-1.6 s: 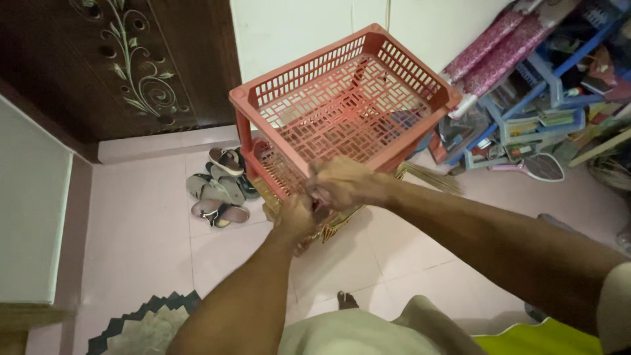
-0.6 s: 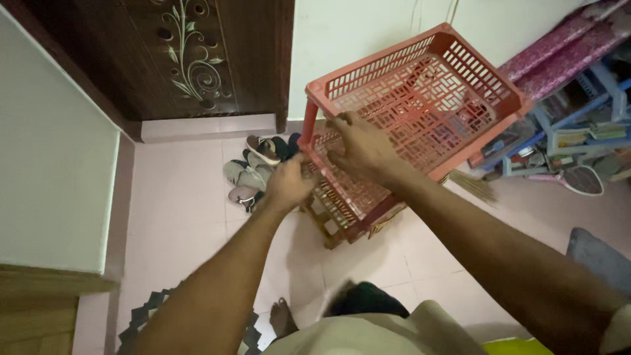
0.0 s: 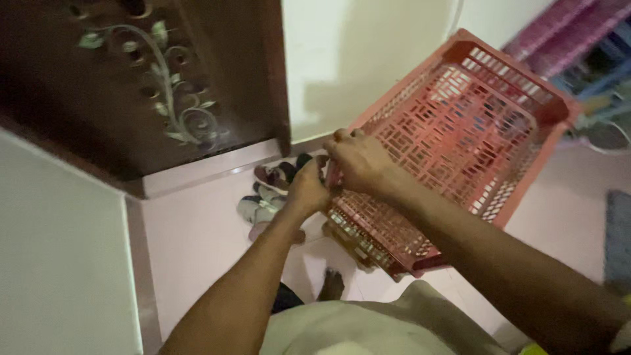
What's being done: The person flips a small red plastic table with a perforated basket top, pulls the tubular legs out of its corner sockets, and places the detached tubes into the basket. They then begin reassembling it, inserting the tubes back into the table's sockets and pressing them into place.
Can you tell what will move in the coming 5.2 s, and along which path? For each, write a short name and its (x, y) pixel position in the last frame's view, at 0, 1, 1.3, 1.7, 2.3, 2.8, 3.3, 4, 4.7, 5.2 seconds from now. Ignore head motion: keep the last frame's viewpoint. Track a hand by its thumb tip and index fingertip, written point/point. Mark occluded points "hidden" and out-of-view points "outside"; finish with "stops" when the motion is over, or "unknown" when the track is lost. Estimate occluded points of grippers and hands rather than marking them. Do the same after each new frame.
red perforated plastic basket tray: (458, 148) (421, 116) (423, 115) (432, 122) (456, 130) (456, 130) (456, 130) (456, 130) (456, 130) (461, 127)
left hand: (343, 184)/(326, 159) (332, 146)/(333, 134) (329, 140)/(331, 131) (329, 145)/(333, 136) (363, 237)/(370, 233) (547, 308)/(525, 293) (622, 190)/(613, 180) (603, 126)/(589, 119) (580, 99)/(563, 86) (572, 94)/(554, 98)
right hand: (337, 177)/(330, 150) (323, 125)/(324, 118) (325, 119)/(327, 112) (316, 129)/(328, 116) (349, 167)/(366, 143) (550, 251)/(558, 236) outside (619, 139)/(608, 130) (583, 113)/(560, 94) (547, 116)/(524, 104)

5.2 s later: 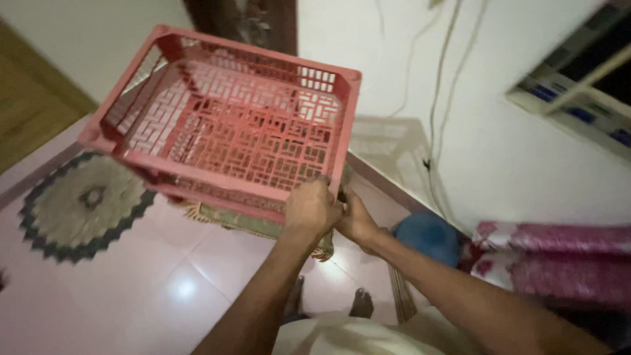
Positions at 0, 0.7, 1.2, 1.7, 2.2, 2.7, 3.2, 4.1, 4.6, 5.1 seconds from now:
red perforated plastic basket tray: (235, 118) (239, 126) (234, 125) (228, 119) (228, 119) (235, 125) (230, 115) (340, 199) outside outside
left hand: (338, 208)/(326, 195) (335, 198)/(321, 196) (332, 194)/(322, 189) (341, 154)/(326, 150) (257, 81)/(244, 72) (177, 64)/(152, 33) (160, 50)/(150, 50) (328, 71)/(316, 58) (490, 256)/(486, 236) outside
right hand: (322, 216)/(328, 188) (315, 215)/(319, 188) (317, 215)/(318, 188) (364, 145)/(363, 139) (341, 109)/(361, 93) (353, 124)/(374, 112) (364, 132)/(385, 119) (495, 323)/(525, 318) outside outside

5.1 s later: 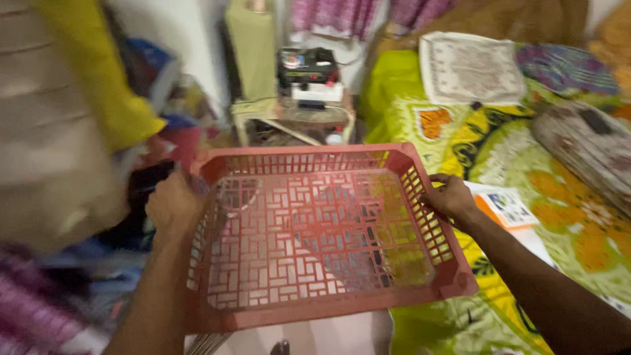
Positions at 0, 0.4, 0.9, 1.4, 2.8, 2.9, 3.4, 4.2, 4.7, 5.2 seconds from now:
red perforated plastic basket tray: (320, 235) (371, 205) (436, 204) (497, 246) outside outside outside hidden hidden hidden
left hand: (219, 183)/(185, 187) (296, 132)/(285, 128) (399, 119)/(390, 114) (498, 157)/(507, 148) outside outside outside outside unknown
right hand: (423, 198)/(426, 182) (475, 208)/(482, 200) (553, 244)/(557, 246) outside outside outside outside outside outside outside

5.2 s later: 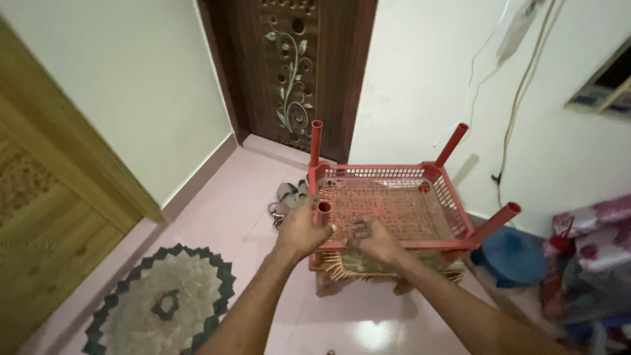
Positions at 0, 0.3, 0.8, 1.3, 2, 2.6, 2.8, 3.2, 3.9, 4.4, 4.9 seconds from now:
red plastic tube leg: (322, 217) (325, 218) (339, 204) (346, 206) (353, 209) (355, 214) (358, 215) (353, 212) (353, 213) (339, 213) (349, 210)
left hand: (331, 229)/(319, 199) (333, 221)/(326, 197) (338, 209)/(334, 182) (349, 204)/(355, 184) (354, 209)/(360, 193) (342, 248)/(356, 230) (344, 249)/(353, 233) (344, 245)/(351, 234) (341, 246)/(354, 227) (328, 244)/(347, 214) (343, 223)/(356, 209)
right hand: (346, 242)/(350, 226) (332, 241)/(343, 215) (331, 220)/(342, 206) (328, 221)/(340, 212) (336, 217)/(341, 214) (341, 198)/(350, 206) (345, 195)/(351, 206) (341, 200)/(352, 203) (339, 185)/(350, 194) (328, 212)/(345, 198) (335, 232)/(353, 220)

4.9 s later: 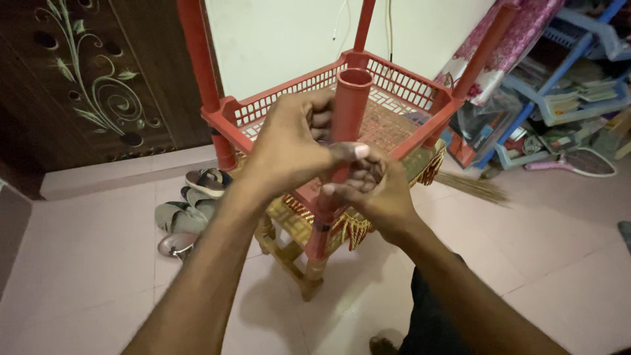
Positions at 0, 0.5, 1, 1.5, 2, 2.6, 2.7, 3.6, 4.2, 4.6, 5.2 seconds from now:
red plastic tube leg: (344, 133) (354, 129) (358, 129) (355, 131) (352, 134) (349, 134) (350, 134) (349, 130) (350, 129) (348, 128) (344, 133)
left hand: (357, 152)/(358, 120) (366, 140)/(358, 94) (363, 141)/(358, 102) (357, 150)/(346, 105) (367, 146)/(369, 107) (357, 141)/(344, 97) (365, 142)/(362, 94) (369, 144)/(367, 95) (371, 135)/(367, 86) (375, 135)/(359, 83) (332, 92)/(325, 63)
right hand: (328, 189)/(337, 159) (335, 190)/(341, 160) (337, 191)/(344, 162) (330, 198)/(328, 172) (329, 197)/(340, 171) (332, 195)/(337, 173) (329, 199)/(335, 171) (334, 200)/(336, 163) (336, 196)/(339, 159) (335, 192)/(333, 162) (366, 131)/(375, 103)

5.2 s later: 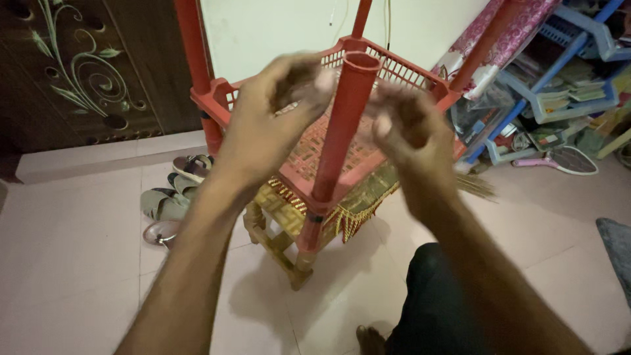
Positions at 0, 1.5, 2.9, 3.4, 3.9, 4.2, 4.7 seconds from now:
red plastic tube leg: (342, 128) (342, 120) (364, 138) (485, 7) (568, 28) outside outside
left hand: (334, 86)/(326, 54) (342, 190)/(333, 167) (322, 125)/(318, 126) outside outside/(509, 6) (614, 24)/(602, 45) outside
right hand: (366, 127)/(375, 98) (336, 111)/(345, 82) (435, 135)/(420, 142) (565, 30)/(532, 55) outside/(622, 70) outside outside

